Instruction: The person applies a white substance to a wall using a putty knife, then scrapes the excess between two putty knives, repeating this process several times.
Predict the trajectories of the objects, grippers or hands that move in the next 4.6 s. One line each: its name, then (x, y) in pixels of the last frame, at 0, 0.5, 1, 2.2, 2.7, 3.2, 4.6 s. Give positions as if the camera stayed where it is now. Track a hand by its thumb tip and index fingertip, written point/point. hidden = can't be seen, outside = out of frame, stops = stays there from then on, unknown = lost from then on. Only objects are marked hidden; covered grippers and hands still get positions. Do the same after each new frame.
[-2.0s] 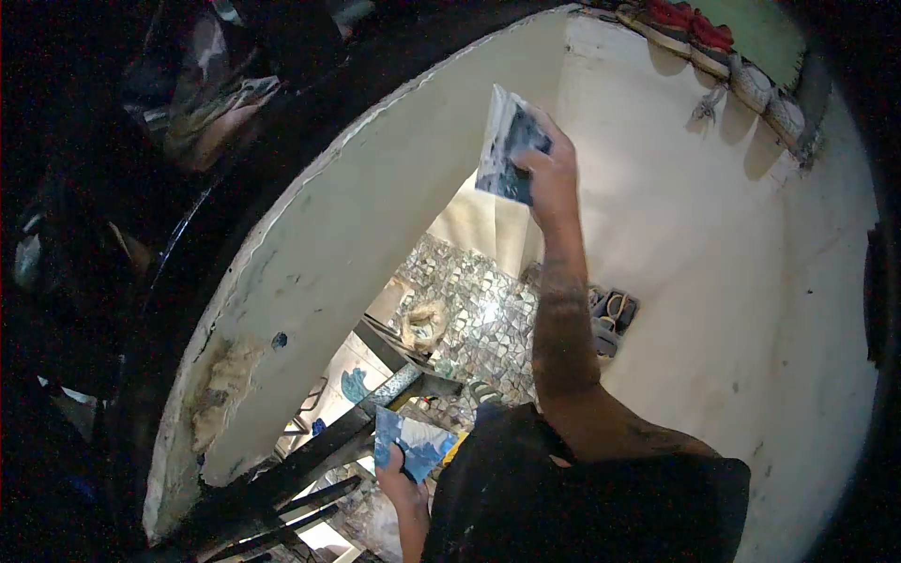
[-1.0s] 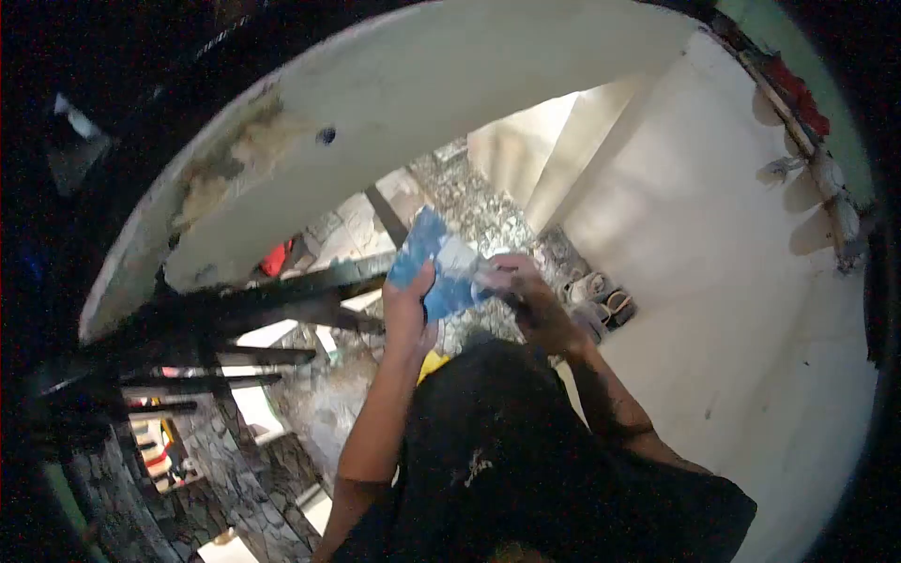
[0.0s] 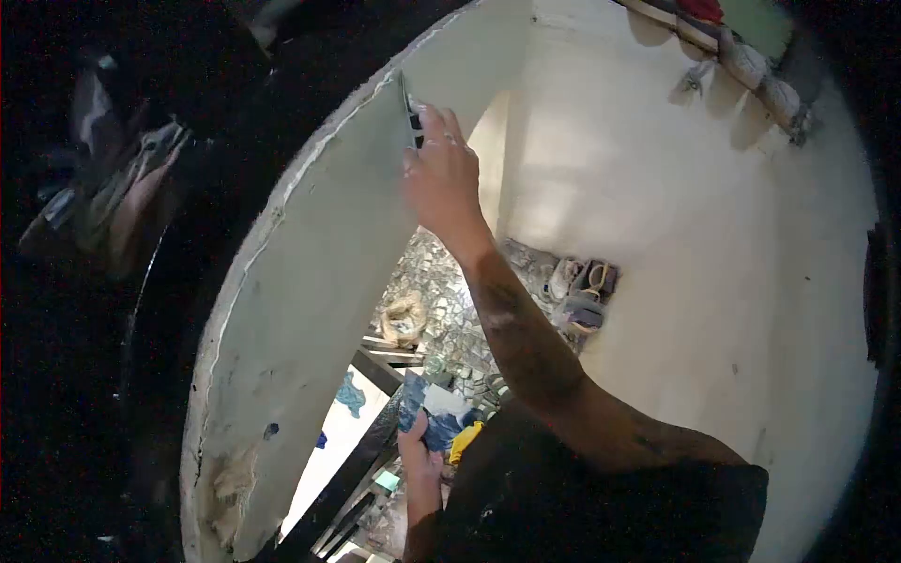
blue steel putty knife: (431, 411) (427, 412) (428, 410) (428, 412) (433, 386) (454, 397) (407, 433)
steel putty knife with black grip: (412, 115) (386, 142) (346, 238) (341, 221) (497, 370) (556, 192) (436, 363)
left hand: (425, 414)/(423, 403) (422, 409)/(425, 402) (424, 411)/(423, 402) (421, 411)/(422, 400) (418, 391)/(415, 375) (440, 404)/(434, 383) (396, 438)/(386, 419)
right hand: (414, 149)/(420, 105) (383, 176)/(396, 130) (364, 259)/(354, 199) (350, 256)/(342, 182) (504, 392)/(489, 357) (550, 215)/(556, 187) (451, 394)/(426, 355)

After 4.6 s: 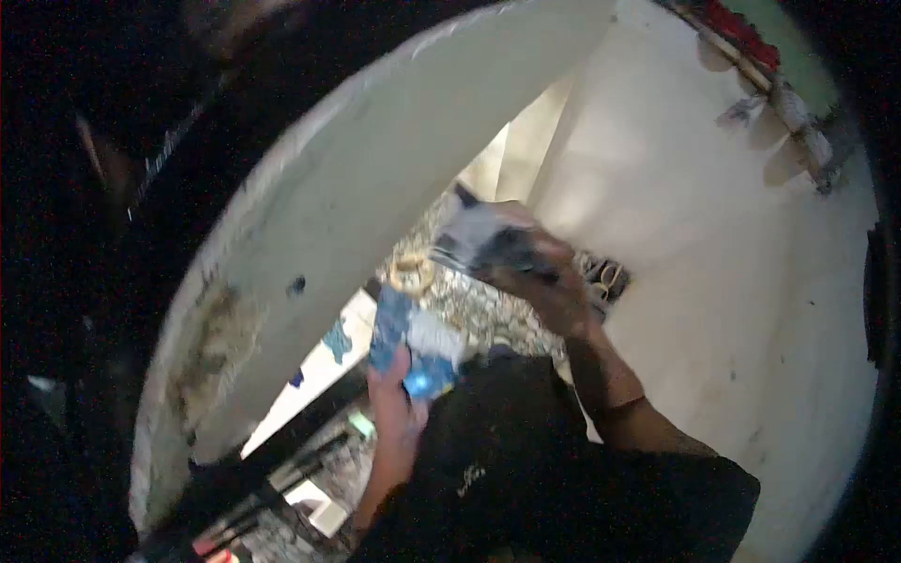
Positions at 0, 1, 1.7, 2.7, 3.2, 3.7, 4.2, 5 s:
blue steel putty knife: (414, 343) (542, 338) (549, 351) (521, 276) (520, 277) (521, 277) (524, 280) (528, 288)
steel putty knife with black grip: (483, 239) (605, 388) (610, 231) (634, 4) stops
left hand: (402, 345)/(394, 325) (533, 339)/(526, 328) (537, 361)/(536, 351) (520, 284)/(521, 273) (518, 285)/(517, 279) (516, 282)/(521, 278) (521, 287)/(525, 283) (515, 282)/(530, 288)
right hand: (489, 283)/(477, 225) (606, 387)/(604, 381) (610, 233)/(608, 226) (644, 6)/(641, 8) stops

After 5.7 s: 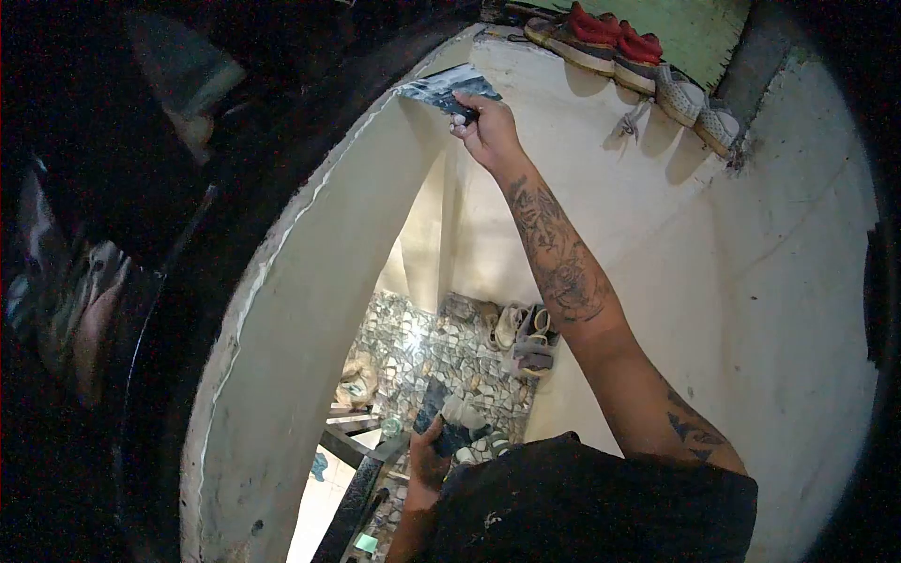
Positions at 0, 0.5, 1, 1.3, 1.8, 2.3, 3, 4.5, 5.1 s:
blue steel putty knife: (448, 418) (450, 425) (457, 423) (457, 427) (459, 431) (460, 432) (463, 432) (461, 433) (435, 416)
steel putty knife with black grip: (449, 91) (431, 104) (417, 124) (398, 143) (385, 167) (383, 177) (374, 183) (377, 215) (538, 343)
left hand: (435, 418)/(450, 413) (443, 427)/(449, 417) (449, 425)/(460, 419) (449, 427)/(461, 418) (454, 432)/(462, 417) (462, 440)/(464, 424) (457, 433)/(466, 421) (458, 438)/(458, 426) (427, 422)/(417, 402)
right hand: (459, 92)/(461, 97) (442, 107)/(444, 110) (431, 126)/(436, 130) (416, 144)/(420, 149) (400, 169)/(401, 174) (399, 178)/(397, 180) (393, 183)/(394, 187) (421, 223)/(414, 225) (533, 375)/(536, 357)

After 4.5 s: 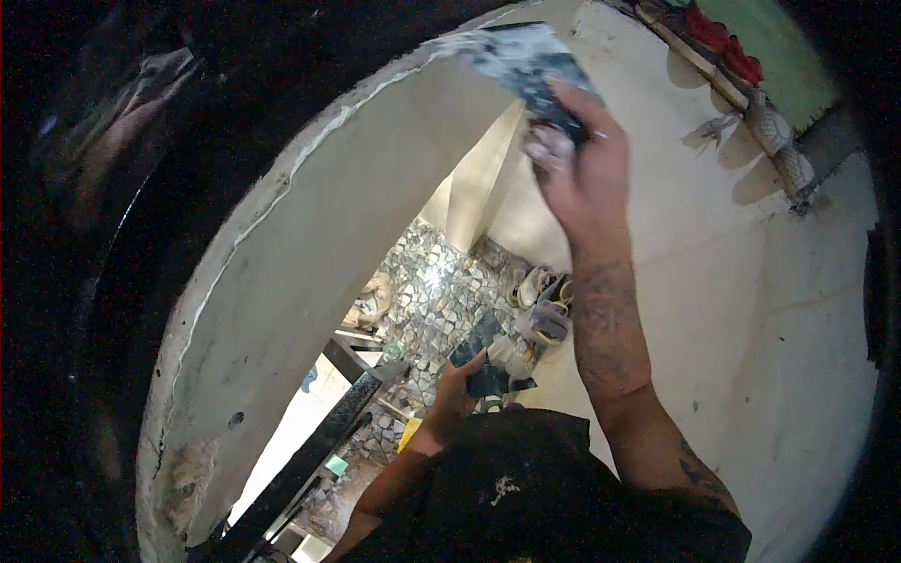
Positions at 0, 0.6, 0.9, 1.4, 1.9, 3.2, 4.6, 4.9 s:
blue steel putty knife: (487, 359) (489, 316) (502, 350) (515, 415) (437, 478) (455, 353) (417, 380) (412, 386)
steel putty knife with black grip: (524, 70) (602, 276) (599, 327) (565, 371) (505, 332) (484, 362) (477, 373) (460, 380)
left hand: (484, 362)/(485, 351) (480, 319)/(472, 298) (491, 354)/(483, 337) (496, 418)/(502, 395) (424, 490)/(405, 460) (452, 332)/(449, 333) (404, 380)/(404, 370) (396, 385)/(398, 374)
right hand: (566, 91)/(557, 92) (589, 307)/(597, 290) (593, 350)/(599, 338) (563, 361)/(560, 350) (526, 359)/(516, 336) (497, 368)/(483, 355) (493, 389)/(474, 366) (484, 390)/(468, 371)

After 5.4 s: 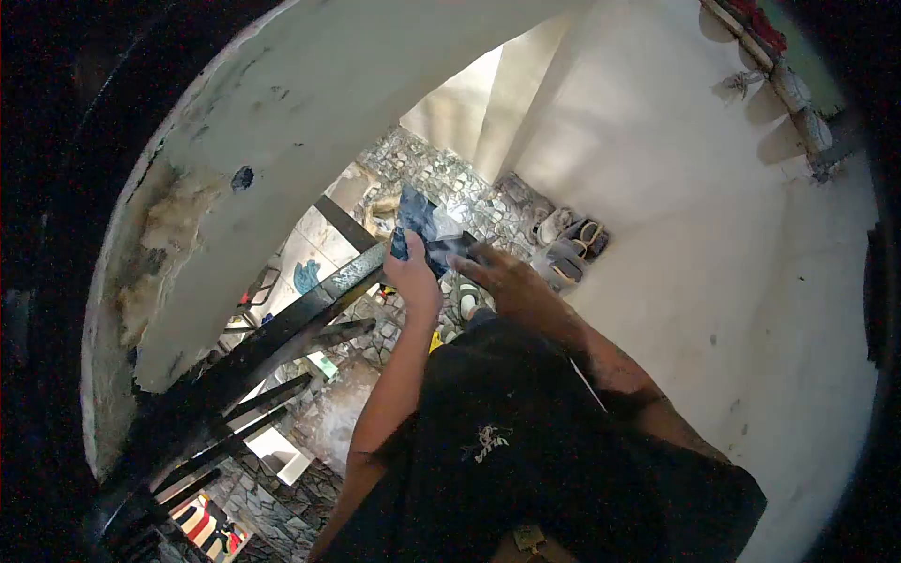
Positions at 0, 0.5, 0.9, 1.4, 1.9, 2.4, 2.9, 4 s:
blue steel putty knife: (427, 234) (408, 244) (414, 271) (410, 267) (392, 268) (396, 281) (381, 266) (386, 312)
steel putty knife with black grip: (462, 251) (442, 263) (531, 207) (529, 244) (462, 305) (478, 268) (452, 263) (383, 12)
left hand: (411, 229)/(412, 232) (392, 239)/(393, 238) (393, 266)/(402, 252) (388, 266)/(396, 250) (373, 267)/(367, 264) (380, 275)/(387, 259) (367, 267)/(357, 259) (374, 311)/(375, 301)
right hand: (510, 284)/(456, 261) (492, 284)/(440, 267) (539, 243)/(535, 185) (538, 274)/(506, 248) (500, 308)/(457, 280) (499, 288)/(469, 249) (497, 295)/(454, 270) (384, 60)/outside

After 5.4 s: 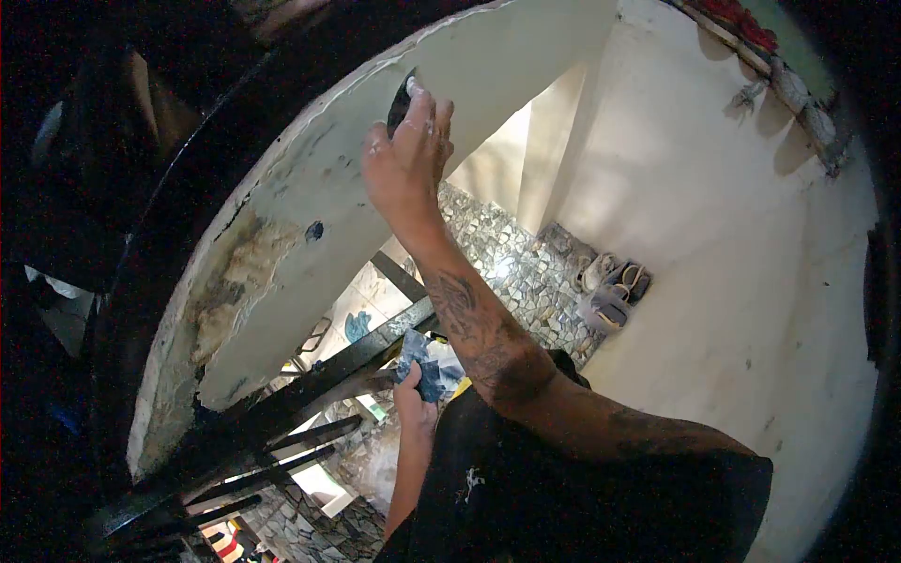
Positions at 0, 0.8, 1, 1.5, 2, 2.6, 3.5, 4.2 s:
blue steel putty knife: (428, 366) (424, 369) (421, 370) (416, 402) (385, 365) (399, 367) (402, 381) (361, 403)
steel putty knife with black grip: (401, 104) (340, 138) (321, 156) (258, 248) (445, 322) (519, 123) (375, 109) (283, 244)
left hand: (413, 362)/(424, 359) (415, 368)/(416, 360) (414, 367)/(414, 357) (414, 380)/(412, 367) (369, 369)/(366, 352) (375, 372)/(384, 348) (380, 388)/(383, 367) (342, 412)/(346, 389)
right hand: (382, 128)/(419, 89) (324, 175)/(359, 108) (309, 195)/(345, 120) (269, 281)/(268, 210) (469, 338)/(445, 293) (510, 149)/(515, 106) (360, 150)/(395, 82) (313, 277)/(287, 211)

